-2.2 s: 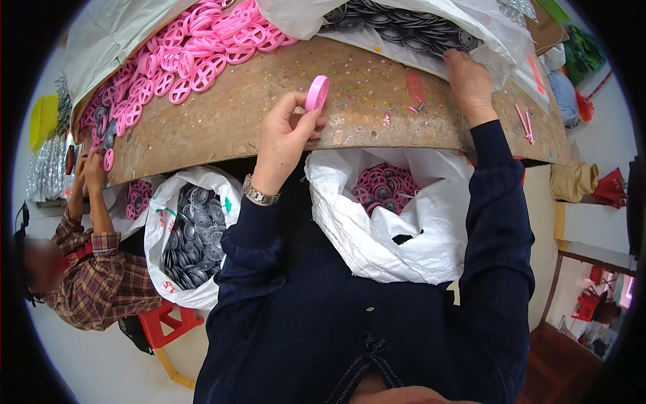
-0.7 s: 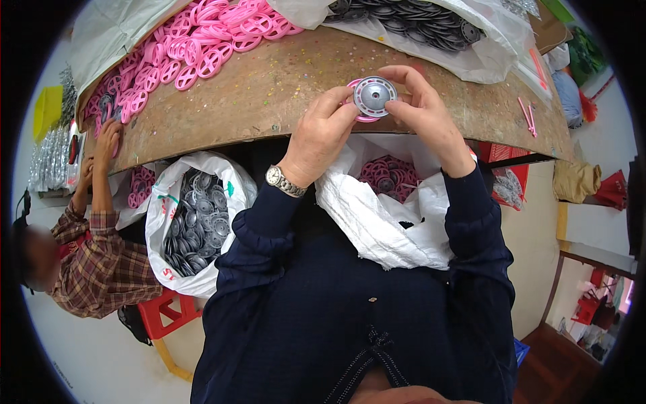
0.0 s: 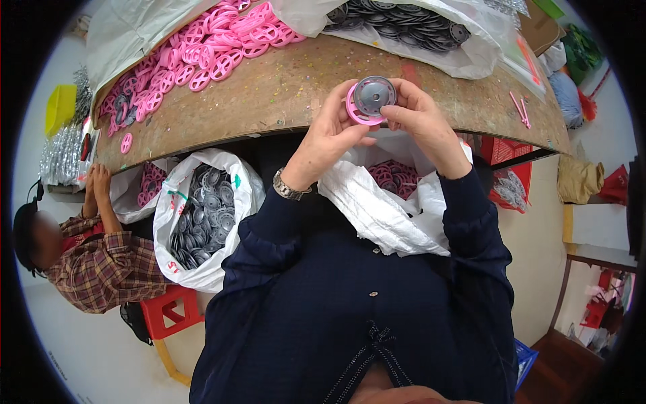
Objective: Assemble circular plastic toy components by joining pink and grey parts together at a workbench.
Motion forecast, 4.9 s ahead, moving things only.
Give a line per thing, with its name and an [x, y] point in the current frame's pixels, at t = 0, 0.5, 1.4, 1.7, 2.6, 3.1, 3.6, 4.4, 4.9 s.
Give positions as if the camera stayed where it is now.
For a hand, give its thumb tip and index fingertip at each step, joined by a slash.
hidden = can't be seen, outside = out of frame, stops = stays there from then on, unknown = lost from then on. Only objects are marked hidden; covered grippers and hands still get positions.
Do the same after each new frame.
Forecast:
pink spoked wheel: [364, 104] [378, 112] [380, 115] [382, 114] [393, 164] hidden hidden hidden hidden
grey plastic disc: [374, 96] [379, 113] [380, 117] [382, 117] hidden hidden hidden hidden hidden
pink spoked wheel: hidden hidden hidden hidden hidden hidden [331, 72] [346, 89] [347, 91]
left hand: [367, 121]/[358, 83] [372, 110]/[379, 101] [379, 128]/[378, 105] [378, 128]/[376, 97] [316, 83]/[306, 65] [258, 48]/[258, 42] [315, 94]/[318, 80] [333, 90]/[340, 91] [333, 91]/[341, 92]
right hand: [383, 110]/[375, 88] [389, 116]/[381, 102] [389, 121]/[385, 113] [388, 122]/[384, 112] [396, 168]/[398, 159] [385, 176]/[382, 166] [372, 83]/[364, 74] [446, 42]/[446, 36] [440, 44]/[441, 41]

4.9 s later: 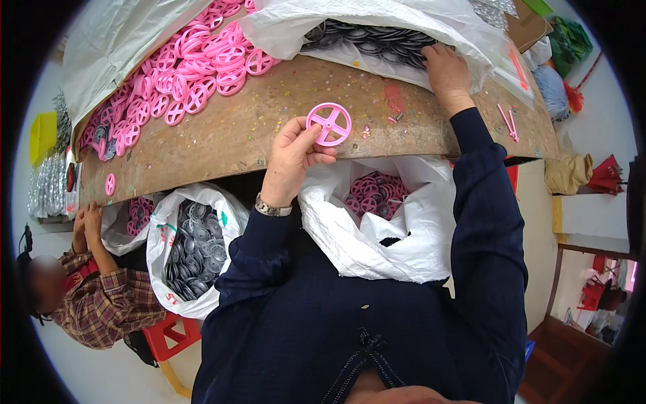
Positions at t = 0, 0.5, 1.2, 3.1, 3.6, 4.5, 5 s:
pink spoked wheel: [328, 124] [335, 130] [339, 127] [350, 136] [357, 141] stops
left hand: [314, 126]/[322, 125] [322, 128]/[330, 128] [323, 124]/[334, 125] [344, 147]/[347, 128] [349, 147]/[353, 136] [360, 156]/[356, 132] [355, 157]/[352, 128]
right hand: [426, 58]/[427, 55] [420, 53]/[428, 51] [416, 79]/[416, 74] [375, 127]/[375, 123] [370, 141]/[376, 128] [369, 140]/[368, 129] [364, 152]/[363, 132]

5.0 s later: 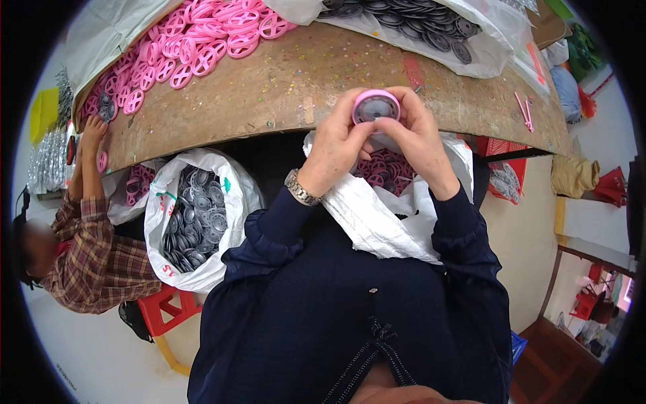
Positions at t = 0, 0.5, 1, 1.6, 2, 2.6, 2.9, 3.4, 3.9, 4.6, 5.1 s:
pink spoked wheel: [376, 110] [392, 127] hidden hidden hidden hidden hidden hidden hidden hidden hidden
grey plastic disc: [376, 111] [392, 128] hidden hidden hidden hidden hidden hidden hidden hidden hidden
pink spoked wheel: hidden hidden hidden [333, 63] [355, 84] [351, 85] [348, 87] [349, 83] [360, 92] [370, 104] [371, 101]
grey plastic disc: [461, 53] [461, 53] [461, 53] [461, 53] [461, 53] [459, 50] [459, 49] [446, 50] [365, 93] [371, 109] [371, 100]
left hand: [370, 125]/[369, 95] [377, 134]/[375, 105] [278, 34]/[276, 30] [316, 83]/[323, 75] [342, 85]/[337, 71] [342, 85]/[352, 80] [339, 86]/[345, 78] [339, 82]/[346, 78] [354, 95]/[358, 81] [360, 105]/[365, 100] [367, 112]/[365, 87]
right hand: [380, 119]/[380, 99] [396, 128]/[391, 114] [398, 172]/[392, 153] [375, 75]/[368, 68] [365, 79]/[363, 68] [443, 58]/[443, 39] [457, 54]/[465, 48] [458, 52]/[459, 50] [382, 92]/[388, 93] [380, 105]/[376, 101] [375, 105]/[372, 94]

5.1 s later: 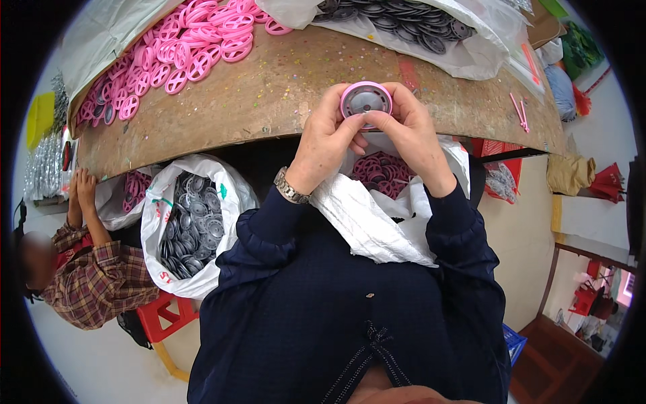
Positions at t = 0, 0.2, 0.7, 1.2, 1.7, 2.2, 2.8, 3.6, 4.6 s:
pink spoked wheel: [366, 105] [370, 108] [384, 127] hidden hidden hidden hidden hidden hidden
grey plastic disc: [366, 105] [369, 109] [383, 129] hidden hidden hidden hidden hidden hidden
pink spoked wheel: [236, 47] [236, 47] [236, 47] [254, 53] [270, 60] [333, 81] [334, 86] [340, 89] [349, 87]
left hand: [362, 117]/[360, 91] [364, 121]/[361, 96] [370, 138]/[370, 105] [244, 46]/[237, 38] [265, 73]/[264, 65] [325, 103]/[318, 85] [316, 82]/[332, 85] [322, 87]/[332, 88] [334, 85]/[342, 87]
right hand: [371, 110]/[367, 99] [369, 112]/[368, 98] [384, 130]/[382, 121] [399, 178]/[398, 163] [382, 137]/[373, 121] [348, 81]/[346, 75] [399, 69]/[400, 53] [435, 45]/[439, 45] [424, 58]/[422, 60]

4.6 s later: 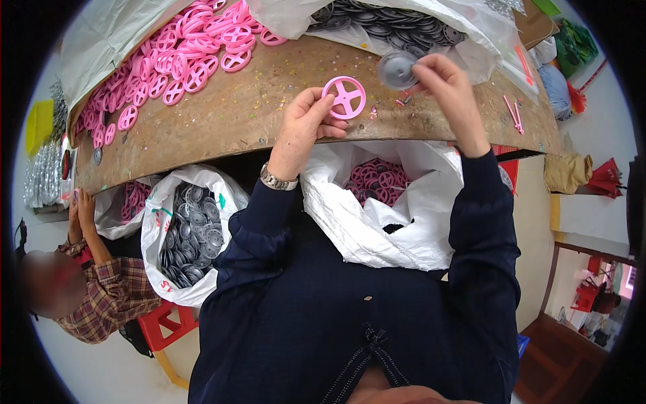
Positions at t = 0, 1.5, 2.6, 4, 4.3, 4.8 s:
pink spoked wheel: [343, 98] [365, 119] hidden hidden hidden hidden
grey plastic disc: [399, 71] [364, 118] hidden hidden hidden hidden
pink spoked wheel: [236, 60] [236, 60] [239, 63] [295, 88] [319, 97] [341, 102]
grey plastic disc: hidden hidden hidden hidden [402, 59] [346, 104]
left hand: [329, 96]/[337, 97] [360, 130]/[359, 109] [242, 73]/[236, 66] [309, 102]/[280, 65] [328, 117]/[303, 71] [348, 125]/[329, 77]
right hand: [417, 66]/[415, 67] [370, 123]/[369, 113] [413, 127]/[409, 116] [420, 51]/[429, 50] [413, 54]/[415, 55] [361, 96]/[363, 96]

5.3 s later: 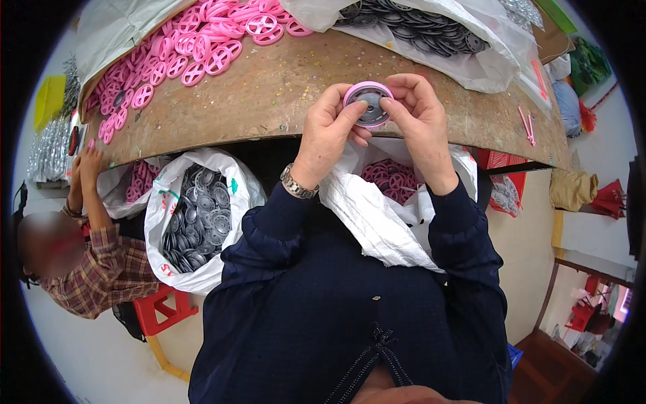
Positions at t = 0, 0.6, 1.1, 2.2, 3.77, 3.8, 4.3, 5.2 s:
pink spoked wheel: [368, 105] [376, 110] [373, 110] [405, 186] hidden hidden hidden hidden
pink spoked wheel: hidden hidden hidden [262, 24] [289, 59] [288, 59] [324, 83] [339, 85]
left hand: [363, 104]/[363, 93] [366, 107]/[368, 105] [369, 123]/[367, 97] [258, 38]/[262, 27] [288, 71]/[286, 49] [288, 72]/[285, 49] [323, 104]/[314, 58] [332, 94]/[334, 84]
right hand: [385, 98]/[387, 85] [384, 105]/[382, 105] [377, 113]/[376, 102] [424, 186]/[421, 169] [384, 184]/[378, 174] [384, 184]/[378, 173] [381, 101]/[371, 88] [378, 83]/[375, 84]

